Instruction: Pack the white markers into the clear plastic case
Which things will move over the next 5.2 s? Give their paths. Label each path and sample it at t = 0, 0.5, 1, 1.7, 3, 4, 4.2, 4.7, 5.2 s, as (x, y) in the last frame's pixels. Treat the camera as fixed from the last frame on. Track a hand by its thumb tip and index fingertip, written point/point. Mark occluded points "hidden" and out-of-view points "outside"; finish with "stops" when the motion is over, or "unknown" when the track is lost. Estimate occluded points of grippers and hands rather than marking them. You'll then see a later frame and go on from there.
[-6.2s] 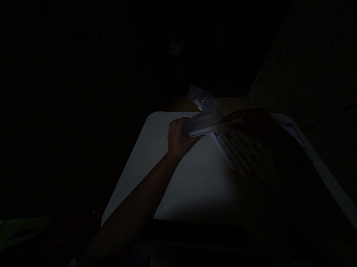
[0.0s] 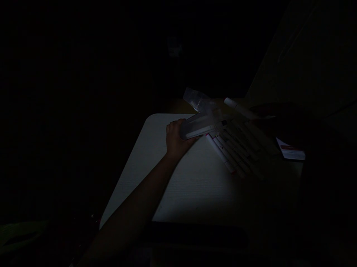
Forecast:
white marker: hidden hidden (225, 121) (216, 126) (206, 132) stops

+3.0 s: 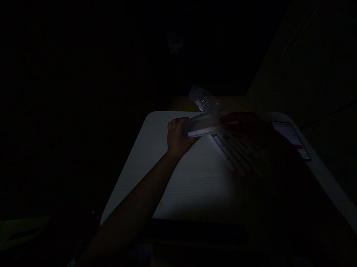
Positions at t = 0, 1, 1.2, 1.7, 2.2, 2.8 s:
right hand: (222, 126)/(217, 125) (220, 127)/(219, 134) (219, 127)/(220, 135) (220, 127)/(219, 132) (221, 127)/(217, 130) (220, 125)/(220, 134)

